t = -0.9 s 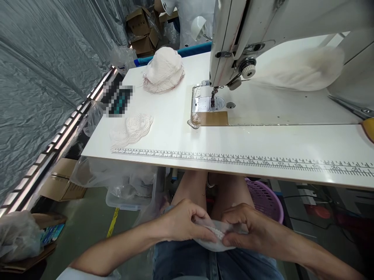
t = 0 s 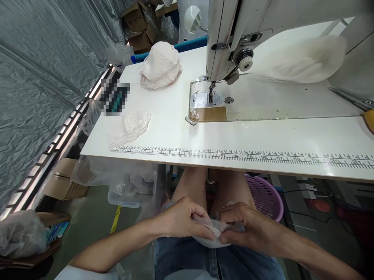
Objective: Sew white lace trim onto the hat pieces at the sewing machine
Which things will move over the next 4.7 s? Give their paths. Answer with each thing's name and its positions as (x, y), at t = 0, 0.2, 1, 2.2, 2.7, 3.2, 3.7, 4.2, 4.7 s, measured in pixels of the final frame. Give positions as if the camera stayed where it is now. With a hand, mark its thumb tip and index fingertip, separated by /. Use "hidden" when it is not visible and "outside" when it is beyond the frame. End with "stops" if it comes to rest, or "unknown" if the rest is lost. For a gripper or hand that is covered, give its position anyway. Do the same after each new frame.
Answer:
white lace and mesh hat piece: (214, 233) (217, 230) (218, 225) (216, 230) (216, 233) (214, 231) (215, 232) (215, 231) (216, 235)
left hand: (218, 242)/(211, 234) (218, 238)/(212, 232) (217, 236)/(213, 225) (215, 239)/(212, 232) (216, 242)/(213, 237) (211, 237)/(211, 232) (217, 235)/(213, 231) (215, 230)/(208, 228) (214, 235)/(206, 231)
right hand: (220, 241)/(231, 245) (220, 237)/(231, 241) (217, 230)/(232, 235) (224, 234)/(232, 239) (223, 247)/(227, 246) (225, 236)/(226, 237) (227, 238)/(228, 240) (232, 246)/(227, 241) (231, 242)/(229, 246)

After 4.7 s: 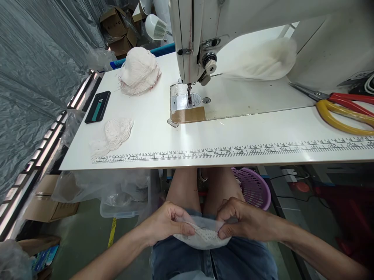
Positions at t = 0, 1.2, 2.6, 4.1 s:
white lace and mesh hat piece: (204, 233) (201, 225) (200, 232) (197, 232)
left hand: (201, 234)/(196, 231) (195, 226)/(193, 225) (190, 246)/(188, 239) (187, 244)/(187, 239)
right hand: (217, 238)/(217, 241) (225, 236)/(212, 218) (213, 225)/(217, 230) (207, 216)/(205, 230)

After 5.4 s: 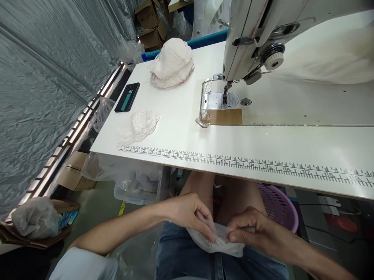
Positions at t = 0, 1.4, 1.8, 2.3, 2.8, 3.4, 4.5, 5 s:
white lace and mesh hat piece: (220, 241) (211, 234) (215, 234) (217, 237) (218, 239) (221, 239) (214, 234) (206, 240)
left hand: (219, 243)/(217, 237) (201, 235)/(203, 224) (202, 242)/(208, 217) (205, 237)/(207, 220) (207, 237)/(204, 233) (209, 236)/(212, 234) (210, 249)/(213, 217) (208, 235)/(207, 223)
right hand: (223, 242)/(226, 250) (219, 244)/(224, 247) (223, 242)/(229, 247) (226, 242)/(239, 252) (230, 246)/(240, 255) (231, 246)/(240, 257) (220, 230)/(222, 231) (218, 222)/(226, 232)

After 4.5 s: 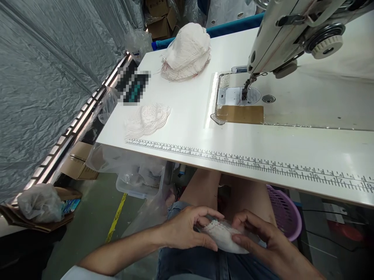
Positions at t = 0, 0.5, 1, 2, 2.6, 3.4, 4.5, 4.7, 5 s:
white lace and mesh hat piece: (224, 236) (217, 243) (251, 227) (258, 272) outside outside (255, 244) (254, 240) (258, 243)
white lace trim piece: (150, 120) (150, 120) (161, 113) (167, 113) stops
left hand: (221, 252)/(223, 219) (220, 238)/(218, 225) (174, 65)/(175, 73) (266, 260)/(249, 249) outside/(255, 265) outside/(255, 264) (259, 235)/(241, 231) (259, 230)/(241, 227) (271, 256)/(252, 236)
right hand: (231, 233)/(233, 234) (231, 225)/(239, 236) (266, 213)/(270, 225) (268, 241)/(266, 252) (295, 279)/(282, 278) (295, 273)/(282, 246) (258, 254)/(268, 261) (255, 248)/(265, 258) (260, 255)/(276, 269)

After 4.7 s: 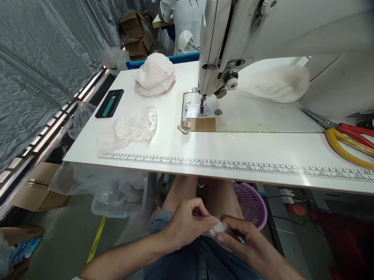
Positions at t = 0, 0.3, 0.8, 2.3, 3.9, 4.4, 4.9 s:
white lace and mesh hat piece: (216, 229) (218, 230) (213, 232) (180, 160) (196, 113) (196, 114) (195, 102)
left hand: (219, 219)/(207, 220) (225, 238)/(216, 226) (215, 215)/(210, 227) (196, 131)/(192, 137) (193, 113)/(194, 114) (194, 115)/(194, 113) (196, 116)/(195, 123)
right hand: (216, 235)/(226, 243) (218, 239)/(232, 249) (216, 239)/(223, 249) (203, 147)/(216, 159) (209, 126)/(203, 120) (210, 130)/(204, 120) unknown

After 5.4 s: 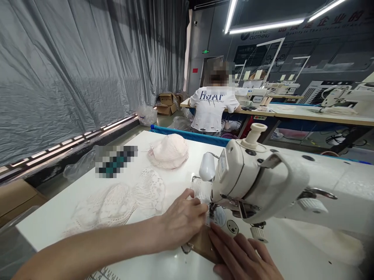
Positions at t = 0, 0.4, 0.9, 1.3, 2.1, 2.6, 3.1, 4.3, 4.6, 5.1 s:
white lace and mesh hat piece: (203, 196) (199, 206) outside hidden hidden hidden hidden hidden hidden hidden
white lace trim piece: (148, 192) (148, 192) (160, 207) (173, 223) (172, 231) (172, 231) (172, 231) (172, 231) (148, 212) (142, 214)
left hand: (203, 215)/(198, 225) (201, 198)/(199, 195) outside/(207, 266) (160, 243)/(176, 236) unknown
right hand: (217, 258)/(210, 231) (224, 251)/(215, 230) outside unknown

